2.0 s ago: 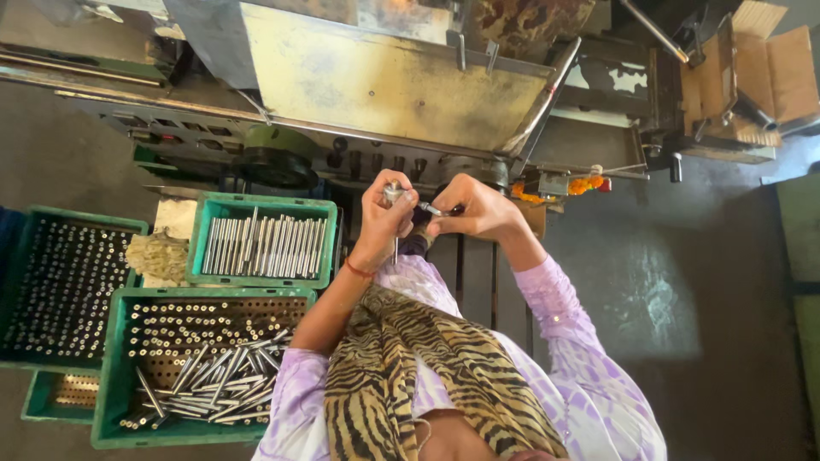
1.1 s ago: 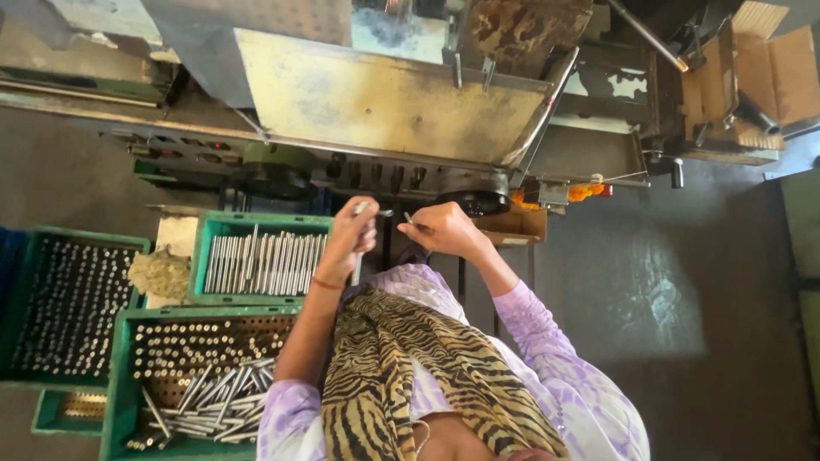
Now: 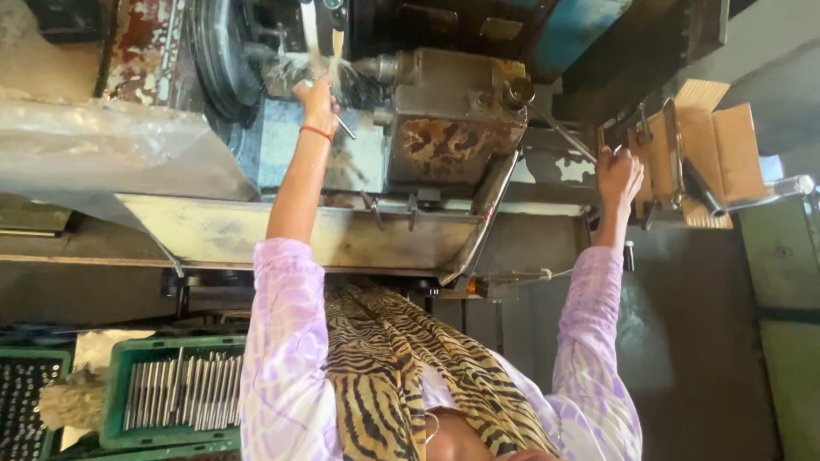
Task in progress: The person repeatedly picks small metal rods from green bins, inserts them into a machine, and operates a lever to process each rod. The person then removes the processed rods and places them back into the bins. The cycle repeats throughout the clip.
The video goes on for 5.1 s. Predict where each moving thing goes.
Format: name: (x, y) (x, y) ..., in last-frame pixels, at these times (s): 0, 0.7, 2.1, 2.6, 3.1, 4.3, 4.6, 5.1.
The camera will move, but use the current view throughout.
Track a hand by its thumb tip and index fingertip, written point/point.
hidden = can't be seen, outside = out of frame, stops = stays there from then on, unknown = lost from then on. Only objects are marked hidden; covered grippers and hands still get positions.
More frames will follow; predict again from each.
ring-shaped metal drive clamp with screw: (307, 86) (305, 71) (314, 60) (310, 42) (286, 55) (284, 53) (285, 52) (274, 59)
ring-shaped metal drive clamp with screw: hidden (275, 68) (298, 56) (301, 46) (273, 65) (271, 65) (273, 64) (268, 140)
small shiny steel rod: (340, 122) (336, 103) (340, 98) (343, 60) (318, 61) (317, 58) (319, 58) (308, 63)
small shiny steel rod: hidden (325, 66) (331, 79) (335, 66) (310, 70) (309, 70) (308, 70) (272, 155)
left hand: (330, 60)/(319, 65) (321, 53)/(314, 53) (324, 35)/(314, 33) (335, 37)/(313, 31) (305, 42)/(279, 41) (308, 41)/(279, 36) (306, 41)/(280, 36) (292, 141)/(287, 155)
right hand: (602, 133)/(612, 149) (612, 136)/(608, 161) (617, 134)/(611, 162) (618, 135)/(610, 160) (607, 145)/(598, 168) (604, 153)/(602, 172) (601, 171)/(625, 161) (500, 292)/(497, 291)

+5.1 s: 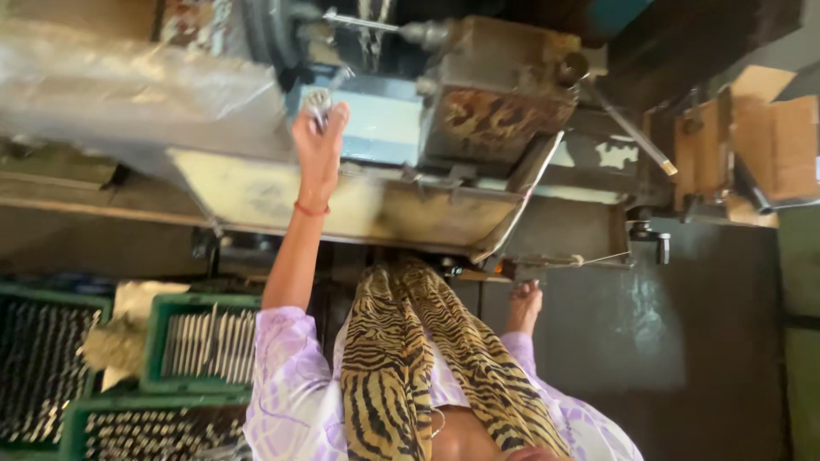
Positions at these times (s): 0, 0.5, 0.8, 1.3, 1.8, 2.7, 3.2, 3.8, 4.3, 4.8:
ring-shaped metal drive clamp with screw: (318, 102) (252, 274) (209, 335) (189, 375) (182, 329) (348, 329) (362, 328) (355, 331) (351, 329) (344, 336)
small shiny steel rod: (320, 118) (253, 279) (215, 331) (191, 375) (204, 344) (207, 326) hidden hidden hidden hidden
left hand: (341, 105)/(335, 119) (273, 266)/(260, 274) (220, 304)/(227, 327) (196, 346)/(204, 369) (215, 331)/(214, 336) (211, 333)/(205, 324) (207, 324)/(214, 312) (256, 317)/(261, 317) (266, 331)/(269, 317) (234, 410)/(238, 412)
right hand: (529, 275)/(526, 273) (387, 262)/(380, 259) (233, 325)/(238, 328) (219, 336)/(212, 339) (209, 326)/(210, 316) (364, 334)/(367, 325) (376, 338)/(381, 329) (370, 341)/(374, 331) (368, 339)/(372, 330) (362, 344)/(365, 334)

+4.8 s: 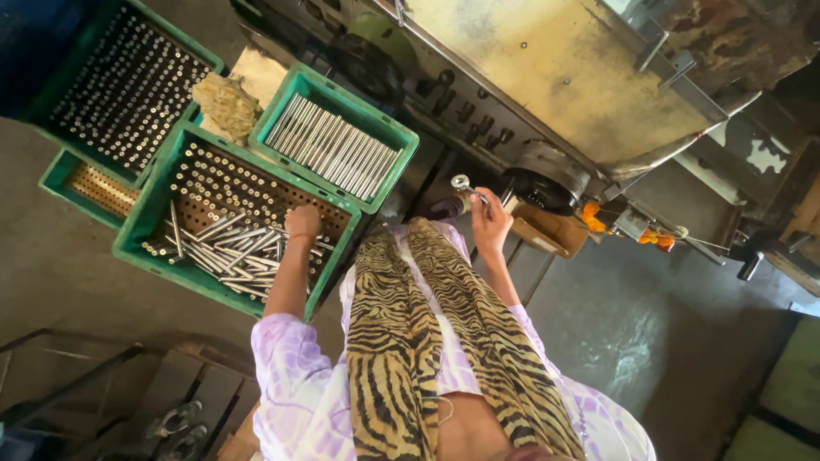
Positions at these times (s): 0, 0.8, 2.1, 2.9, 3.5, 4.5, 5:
ring-shaped metal drive clamp with screw: (460, 183) (444, 180) (477, 146) (518, 148) (544, 123) (554, 97) (632, 86)
small shiny steel rod: hidden (299, 213) (442, 189) (479, 191) (504, 176) (516, 143) (624, 91)
left hand: (315, 208)/(315, 213) (307, 204)/(301, 210) (493, 154)/(486, 153) (532, 160)/(525, 157) (550, 137)/(546, 134) (565, 115)/(560, 111) (642, 109)/(637, 97)
right hand: (474, 197)/(480, 190) (460, 193)/(465, 185) (502, 173)/(504, 168) (526, 175)/(533, 170) (529, 168)/(534, 161) (565, 129)/(575, 123) (634, 128)/(626, 118)

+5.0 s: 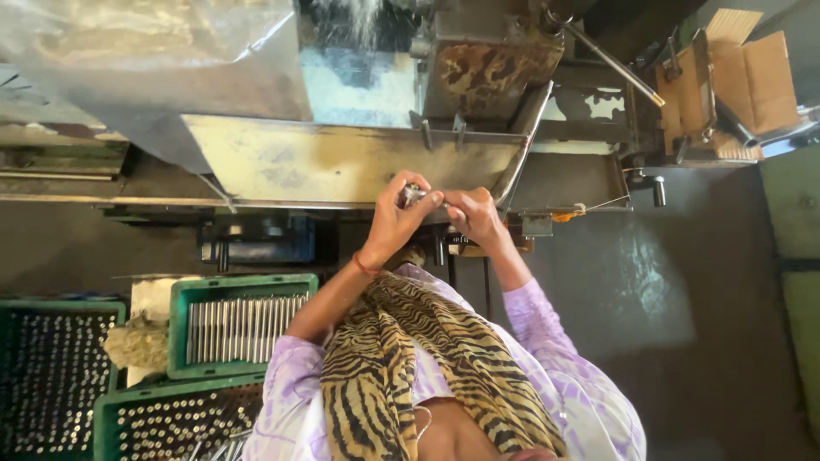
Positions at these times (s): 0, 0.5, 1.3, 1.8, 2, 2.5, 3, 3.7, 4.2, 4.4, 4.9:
ring-shaped metal drive clamp with screw: hidden outside outside outside outside outside outside (342, 38) (266, 226) (256, 274) (242, 340)
ring-shaped metal drive clamp with screw: (413, 195) (424, 23) outside outside outside outside outside outside hidden hidden hidden
small shiny steel rod: hidden outside (370, 2) outside outside outside outside (344, 54) (268, 231) (258, 275) (242, 344)
small shiny steel rod: (409, 202) (416, 78) (378, 35) (359, 3) (352, 0) outside outside outside outside hidden hidden
left hand: (439, 197)/(429, 191) (436, 15)/(434, 15) outside outside outside outside outside (364, 47)/(356, 61) (286, 215)/(271, 220) (272, 245)/(274, 271) (263, 302)/(255, 326)
right hand: (447, 210)/(441, 197) (582, 51)/(582, 56) (656, 61)/(650, 84) (659, 61)/(651, 85) (658, 62)/(650, 85) (651, 77)/(647, 95) (641, 85)/(651, 92) (543, 218)/(538, 222) (414, 218)/(406, 213) (301, 246)/(301, 261) (275, 283)/(278, 296)

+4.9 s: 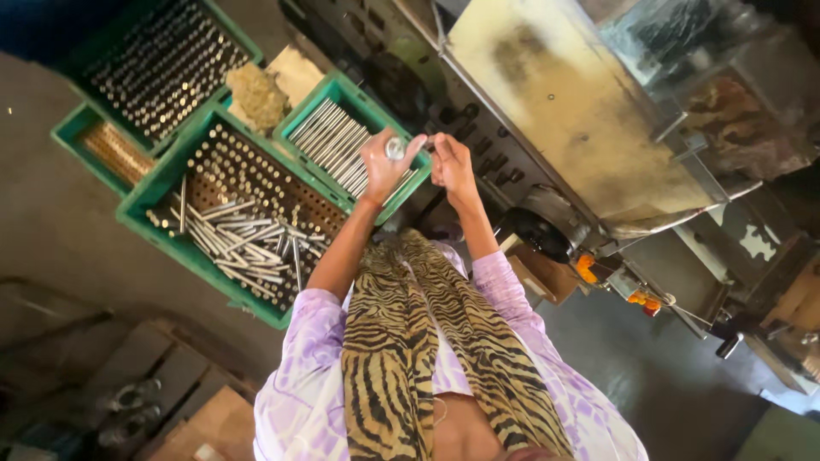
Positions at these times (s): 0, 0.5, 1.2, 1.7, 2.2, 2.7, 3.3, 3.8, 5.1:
ring-shaped metal drive clamp with screw: (396, 149) (391, 147) (511, 159) (497, 191) (502, 202) (491, 202) (494, 204) (492, 205) (466, 198)
small shiny steel rod: (395, 151) (390, 150) (320, 125) hidden hidden hidden hidden hidden hidden
left hand: (425, 138)/(400, 151) (416, 127)/(402, 153) (326, 134)/(334, 125) (387, 157)/(387, 144) (355, 149)/(349, 131) (338, 140)/(322, 125) (323, 121)/(318, 117) (313, 108)/(309, 102) (280, 179)/(283, 185)
right hand: (439, 133)/(425, 146) (430, 143)/(421, 139) (533, 180)/(534, 175) (515, 207)/(515, 205) (517, 218)/(519, 215) (505, 218)/(507, 214) (506, 219)/(508, 215) (505, 221)/(507, 216) (479, 212)/(482, 206)

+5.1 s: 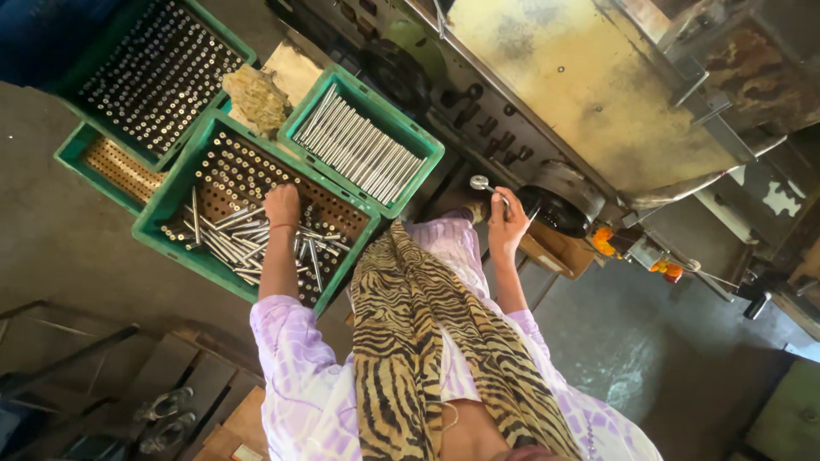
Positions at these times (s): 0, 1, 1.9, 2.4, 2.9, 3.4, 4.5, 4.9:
ring-shaped metal drive clamp with screw: (480, 183) (456, 175) (496, 162) (540, 163) (614, 130) (694, 87) outside outside
small shiny steel rod: hidden (352, 178) (492, 170) (532, 168) (564, 170) (650, 121) outside outside
left hand: (290, 181)/(293, 187) (337, 156)/(345, 150) (524, 174)/(517, 158) (564, 178)/(555, 167) (624, 148)/(623, 142) (728, 102)/(717, 97) outside outside
right hand: (495, 196)/(497, 189) (477, 188)/(478, 181) (542, 179)/(515, 190) (559, 190)/(563, 187) (619, 195)/(611, 197) (700, 146)/(706, 147) outside outside

